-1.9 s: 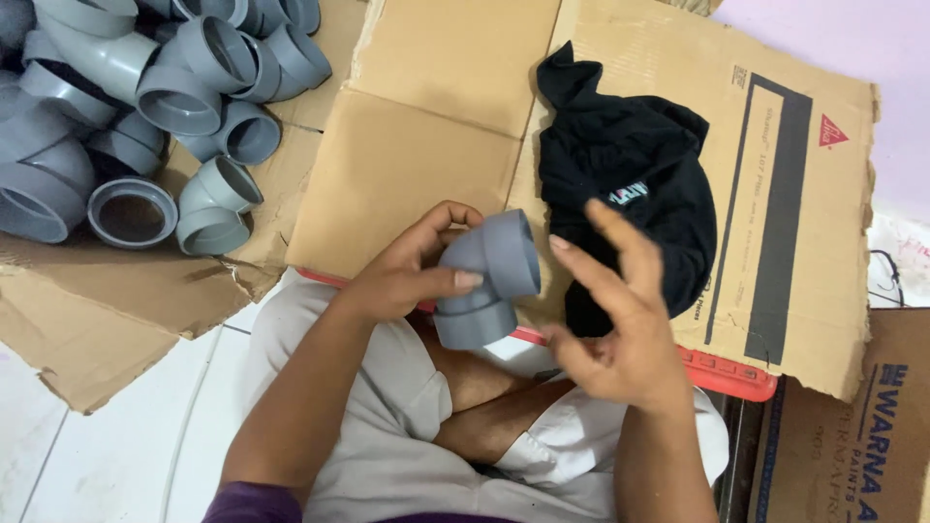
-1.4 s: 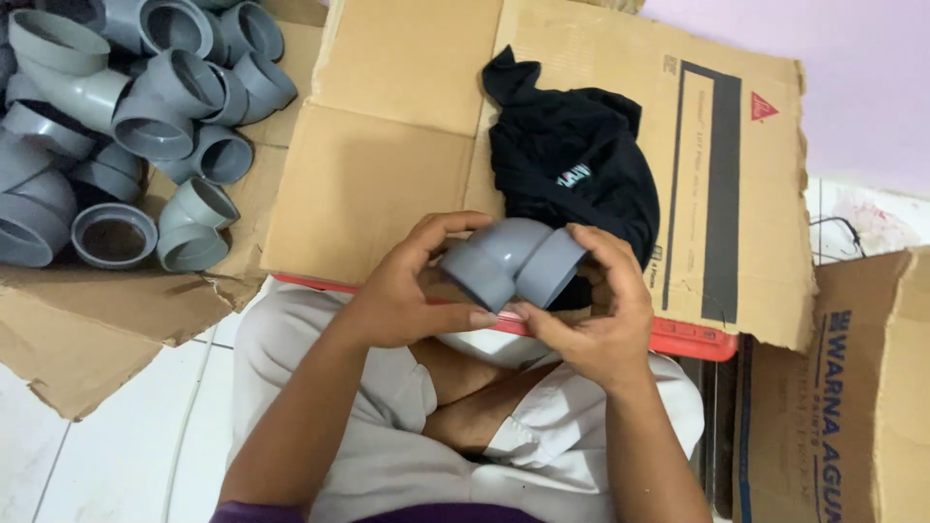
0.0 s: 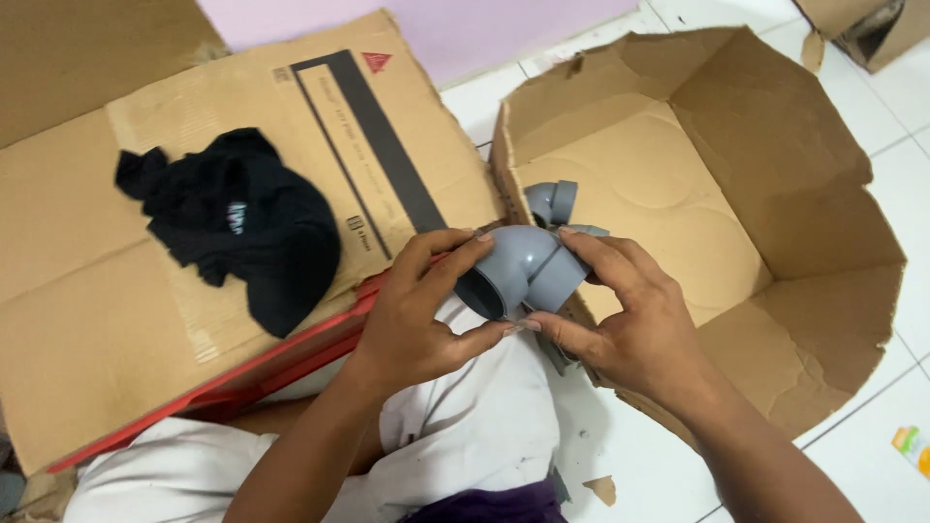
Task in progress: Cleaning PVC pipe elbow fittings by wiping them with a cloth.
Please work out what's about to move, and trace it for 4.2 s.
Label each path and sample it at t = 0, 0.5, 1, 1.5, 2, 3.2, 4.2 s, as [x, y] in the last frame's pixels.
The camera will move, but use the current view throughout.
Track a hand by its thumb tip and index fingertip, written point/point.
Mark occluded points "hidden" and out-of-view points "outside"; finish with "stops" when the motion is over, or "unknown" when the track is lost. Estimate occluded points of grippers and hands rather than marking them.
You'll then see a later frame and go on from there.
gray PVC elbow fitting: [520, 267] [644, 209] [620, 281] [603, 285] [609, 286] [608, 281] [610, 271]
left hand: [516, 323]/[487, 241] [600, 281]/[611, 206] [606, 331]/[600, 314] [604, 343]/[574, 325] [598, 339]/[590, 308] [594, 340]/[590, 307] [603, 286]/[599, 233]
right hand: [532, 327]/[562, 236] [647, 264]/[662, 194] [632, 326]/[631, 276] [610, 331]/[611, 284] [618, 332]/[614, 284] [627, 319]/[617, 282] [612, 274]/[600, 218]

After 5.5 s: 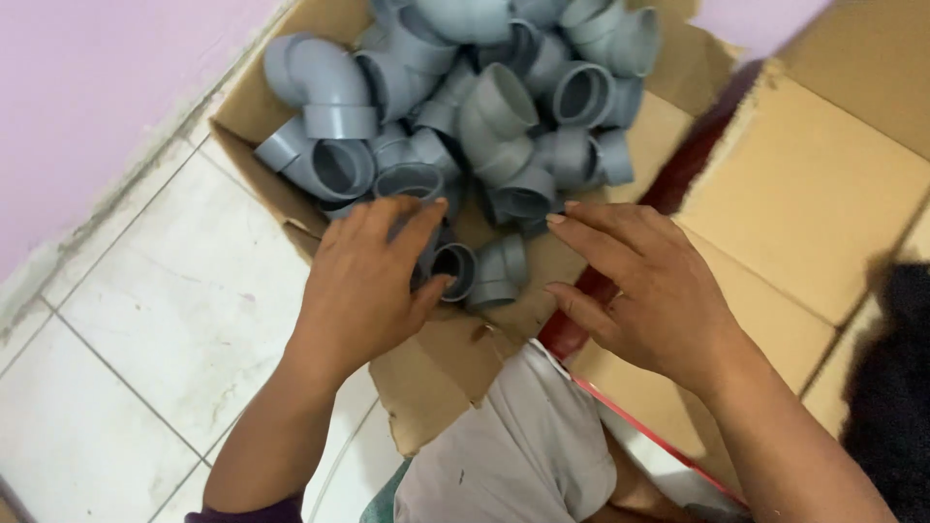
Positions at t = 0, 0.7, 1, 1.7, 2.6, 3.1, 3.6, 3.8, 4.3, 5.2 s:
gray PVC elbow fitting: [410, 200] [400, 164] [405, 153] [626, 225] [749, 273] [740, 275] [743, 274] [739, 266] [734, 269] [730, 274]
black cloth: [894, 400] [894, 400] [894, 400] [894, 400] [845, 230] [886, 262] [864, 251] [879, 254] [876, 257] [868, 260]
left hand: [446, 282]/[440, 202] [410, 235]/[368, 160] [359, 222]/[380, 156] [618, 266]/[611, 210] [748, 334]/[739, 251] [751, 321]/[751, 272] [755, 322]/[749, 275] [758, 320]/[747, 275] [743, 308]/[744, 290] [741, 316]/[733, 294]
right hand: [548, 287]/[553, 223] [394, 186]/[411, 129] [412, 183]/[425, 119] [620, 269]/[682, 210] [802, 291]/[818, 273] [791, 341]/[836, 350] [821, 287]/[828, 291] [761, 305]/[775, 308] [752, 311]/[762, 318] [762, 302]/[784, 319]

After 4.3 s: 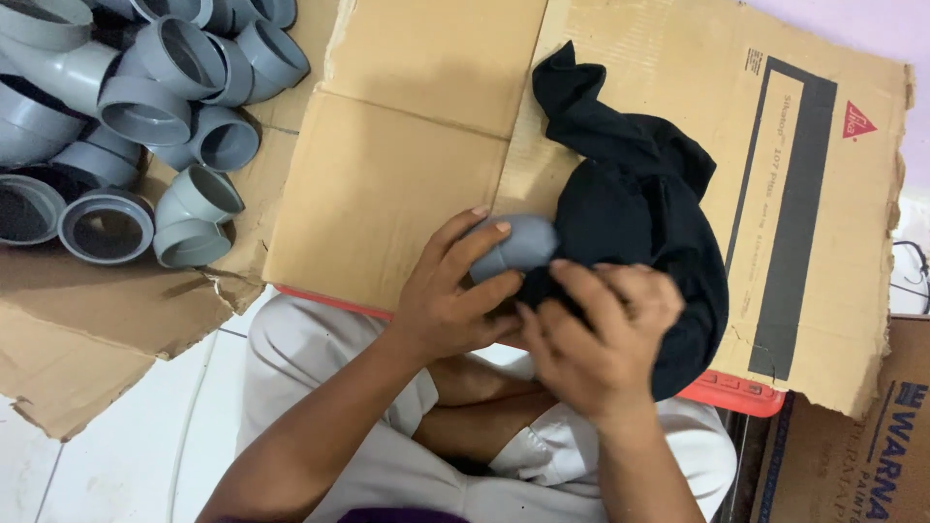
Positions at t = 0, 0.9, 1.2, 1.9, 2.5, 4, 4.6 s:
gray PVC elbow fitting: [516, 248] [519, 255] [524, 265] [522, 260] [519, 256] [520, 267] [513, 255]
black cloth: [636, 221] [634, 225] [632, 224] [638, 228] [642, 226] [645, 240] [645, 244]
left hand: [536, 296]/[517, 277] [540, 305]/[511, 283] [544, 314]/[514, 286] [539, 308]/[509, 296] [544, 307]/[540, 277] [546, 350]/[549, 277] [534, 313]/[525, 249]
right hand: [521, 306]/[535, 313] [537, 292]/[567, 309] [578, 274]/[601, 295] [526, 304]/[564, 331] [528, 307]/[579, 312] [527, 328]/[561, 290] [532, 321]/[553, 285]

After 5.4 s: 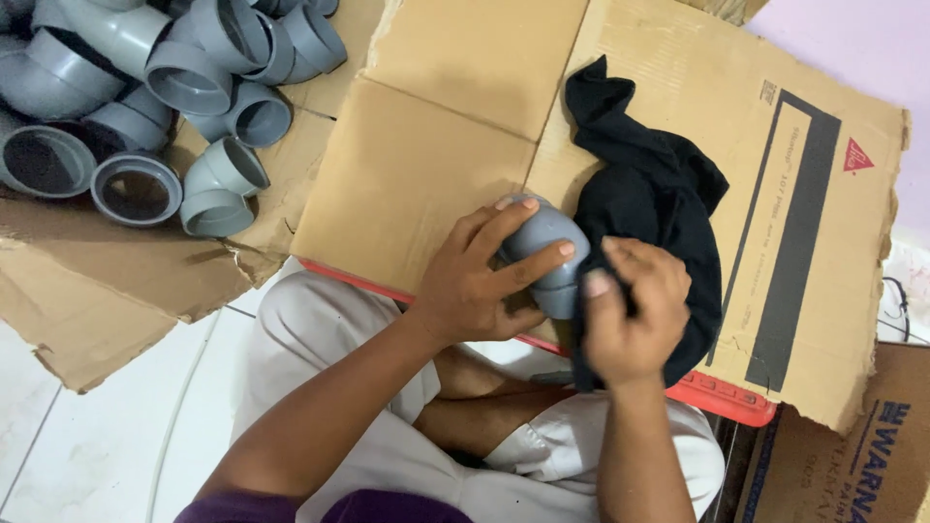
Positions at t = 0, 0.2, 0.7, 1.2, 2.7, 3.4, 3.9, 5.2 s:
gray PVC elbow fitting: [542, 251] [542, 249] [548, 253] [548, 256] [558, 244] [555, 247] [554, 242] [558, 233]
left hand: [551, 292]/[570, 245] [557, 297]/[567, 246] [563, 330]/[570, 254] [565, 331]/[566, 256] [552, 313]/[579, 261] [560, 323]/[568, 257] [557, 315]/[566, 253] [550, 316]/[565, 255]
right hand: [595, 276]/[599, 254] [608, 269]/[602, 245] [603, 272]/[598, 251] [612, 260]/[594, 263] [575, 289]/[586, 265] [597, 269]/[596, 269] [580, 275]/[592, 255] [610, 269]/[607, 293]

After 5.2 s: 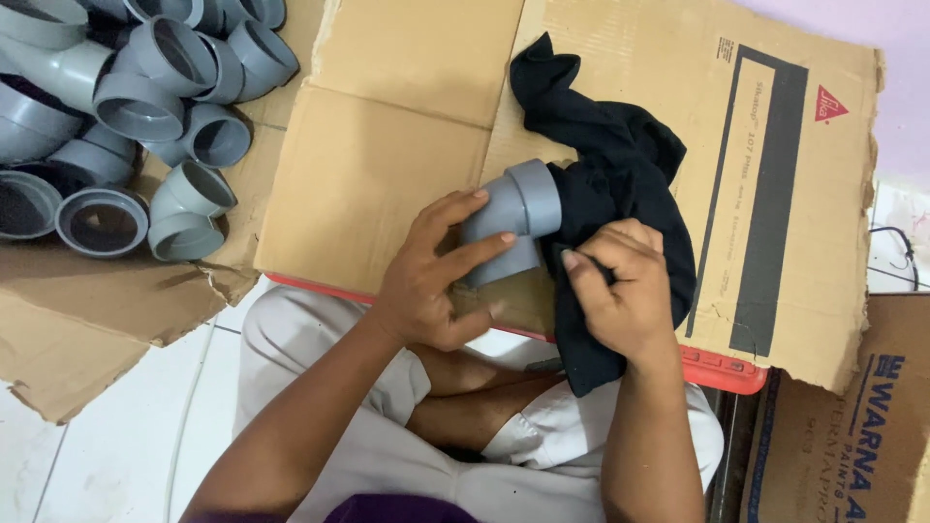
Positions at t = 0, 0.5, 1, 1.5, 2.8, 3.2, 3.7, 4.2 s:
gray PVC elbow fitting: [507, 218] [512, 264] [492, 249] [512, 251] [507, 248] [503, 253] [501, 250] [514, 249]
left hand: [509, 303]/[515, 239] [512, 328]/[508, 253] [512, 292]/[507, 242] [521, 291]/[516, 265] [531, 301]/[481, 271] [534, 303]/[484, 278] [532, 300]/[519, 252] [526, 288]/[517, 243]
right hand: [570, 249]/[572, 274] [640, 241]/[641, 232] [514, 304]/[509, 293] [551, 272]/[556, 240] [573, 270]/[570, 251] [539, 282]/[554, 246] [507, 298]/[541, 258] [581, 254]/[581, 235]

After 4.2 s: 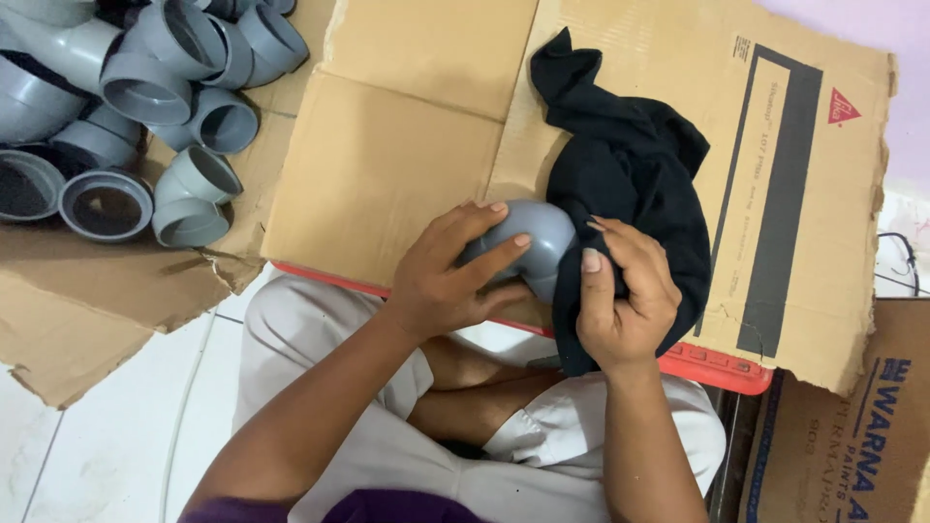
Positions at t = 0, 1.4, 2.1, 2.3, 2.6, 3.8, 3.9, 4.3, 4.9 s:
gray PVC elbow fitting: [526, 244] [508, 242] [507, 244] [514, 243] [517, 245] [517, 254] [512, 239] [521, 235] [508, 231]
left hand: [536, 283]/[530, 238] [539, 303]/[520, 229] [533, 289]/[521, 225] [530, 290]/[521, 225] [522, 283]/[512, 214] [531, 300]/[524, 239] [534, 292]/[519, 245] [542, 316]/[541, 257] [535, 313]/[516, 255]
right hand: [594, 250]/[594, 231] [516, 300]/[528, 273] [515, 302]/[554, 275] [540, 286]/[570, 257] [579, 263]/[583, 238] [581, 255]/[571, 244] [554, 277]/[564, 250] [549, 276]/[558, 258] [526, 305]/[530, 275]

